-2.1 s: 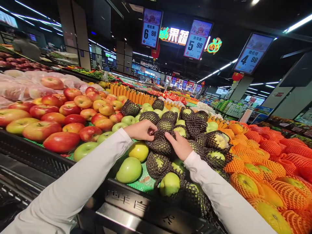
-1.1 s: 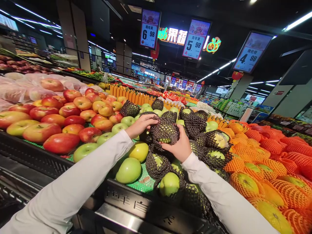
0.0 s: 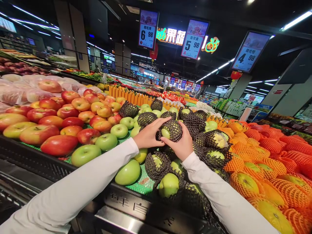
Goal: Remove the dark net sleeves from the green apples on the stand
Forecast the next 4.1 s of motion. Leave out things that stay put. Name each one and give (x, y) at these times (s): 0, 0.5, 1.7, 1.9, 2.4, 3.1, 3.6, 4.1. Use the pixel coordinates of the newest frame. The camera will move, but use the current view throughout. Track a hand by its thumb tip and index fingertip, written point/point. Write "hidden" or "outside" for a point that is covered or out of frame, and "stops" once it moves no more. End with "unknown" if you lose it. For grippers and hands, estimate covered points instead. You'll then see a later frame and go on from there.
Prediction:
green apple in dark net: (170, 131) (168, 135) (128, 136) (128, 136) (131, 137) (126, 137) (122, 138) (122, 138)
left hand: (164, 141)/(171, 118) (166, 147)/(175, 123) (135, 132)/(130, 126) (134, 138)/(132, 128) (125, 144)/(129, 130) (138, 142)/(137, 136) (142, 166)/(141, 148) (144, 161)/(139, 147)
right hand: (162, 137)/(178, 121) (178, 127)/(177, 125) (161, 140)/(164, 123) (161, 140)/(163, 123) (164, 138)/(165, 125) (150, 178)/(149, 156) (154, 171)/(154, 156) (149, 190)/(153, 157)

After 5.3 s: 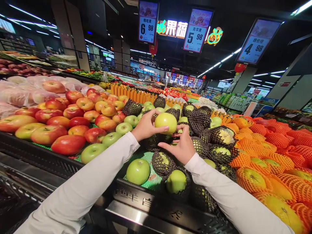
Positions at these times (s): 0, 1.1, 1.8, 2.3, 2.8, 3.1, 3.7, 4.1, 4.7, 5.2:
yellow-green apple: (166, 124) (179, 129) (180, 129) (185, 127) (179, 128) (169, 133) (168, 141) stops
green apple in dark net: (152, 141) (156, 140) (150, 112) (157, 139) (155, 139) hidden hidden hidden hidden hidden
dark net sleeve: (198, 121) (198, 121) (198, 121) (198, 121) (198, 121) (198, 121) (207, 109) (172, 121) (172, 128) (169, 130)
left hand: (170, 130)/(162, 118) (150, 152)/(161, 136) (150, 104)/(155, 107) (148, 148)/(162, 132) (162, 134)/(168, 125) (171, 141)/(170, 125) (166, 150)/(170, 133) (165, 127)/(169, 126) (168, 135)/(169, 121) (167, 126)/(165, 122)
right hand: (159, 144)/(175, 128) (169, 134)/(184, 119) (169, 134)/(185, 119) (174, 130)/(193, 119) (168, 134)/(183, 123) (164, 144)/(170, 125) (207, 112)/(209, 116) (177, 127)/(177, 124) (193, 119)/(184, 119) (183, 133)/(177, 132)

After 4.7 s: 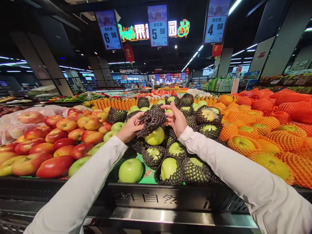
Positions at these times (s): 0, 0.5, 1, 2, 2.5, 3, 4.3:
yellow-green apple: (155, 135) (155, 135) (155, 135) (153, 135) (154, 133) (154, 134) (147, 120)
dark net sleeve: (152, 120) (153, 123) (155, 126) (152, 127) (154, 127) (153, 129) (152, 118)
left hand: (150, 127)/(151, 115) (148, 120)/(148, 117) (145, 131)/(149, 126) (143, 140)/(147, 138) (145, 140)/(150, 134) (150, 129)/(152, 122) (155, 132)/(144, 107)
right hand: (166, 104)/(161, 108) (168, 123)/(162, 123) unknown

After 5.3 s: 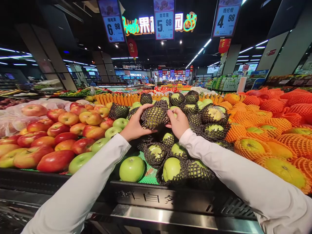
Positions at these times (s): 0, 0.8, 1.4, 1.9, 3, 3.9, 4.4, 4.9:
yellow-green apple: (153, 118) (104, 107) (106, 108) (141, 110) (184, 106) (183, 110) stops
dark net sleeve: (157, 115) (108, 106) (109, 107) (145, 107) (184, 104) hidden hidden hidden
bare green apple: hidden (129, 130) (129, 130) hidden hidden hidden (124, 106) (150, 116)
left hand: (158, 132)/(153, 106) (118, 108)/(95, 105) (119, 111)/(96, 102) (149, 123)/(139, 102) (142, 111)/(142, 101) unknown
right hand: (167, 111)/(169, 115) (154, 123)/(157, 113) (156, 122)/(158, 112) (153, 128)/(157, 98) (177, 111)/(194, 105) (171, 114)/(170, 96) (172, 113)/(170, 96) (163, 114)/(163, 102)

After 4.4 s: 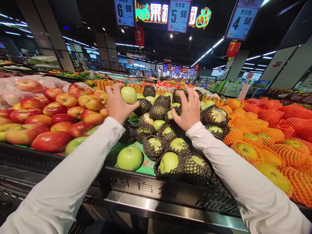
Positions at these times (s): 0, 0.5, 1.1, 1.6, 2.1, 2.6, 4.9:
bare green apple: (128, 96) (154, 109) (157, 116) (166, 121) (164, 128) (168, 133) (173, 137)
left hand: (141, 103)/(125, 88) (159, 120)/(156, 97) (157, 120)/(157, 106) (147, 105)/(156, 104) stops
right hand: (176, 109)/(176, 92) (167, 109)/(169, 97) (153, 132)/(156, 105) (160, 131)/(166, 116) (158, 140)/(158, 120) (164, 140)/(166, 128) (163, 140)/(167, 131)

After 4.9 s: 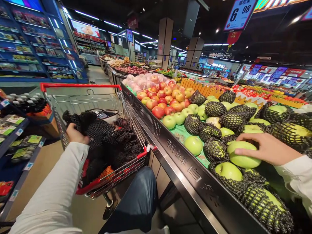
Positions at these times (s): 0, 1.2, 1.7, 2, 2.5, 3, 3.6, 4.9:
bare green apple: (244, 154) hidden hidden hidden (237, 149) stops
bunch of dark net sleeves: (80, 122) hidden (44, 95) (103, 72) (221, 99) (239, 104) stops
dark net sleeve: hidden hidden hidden hidden hidden hidden (261, 119) (251, 139)

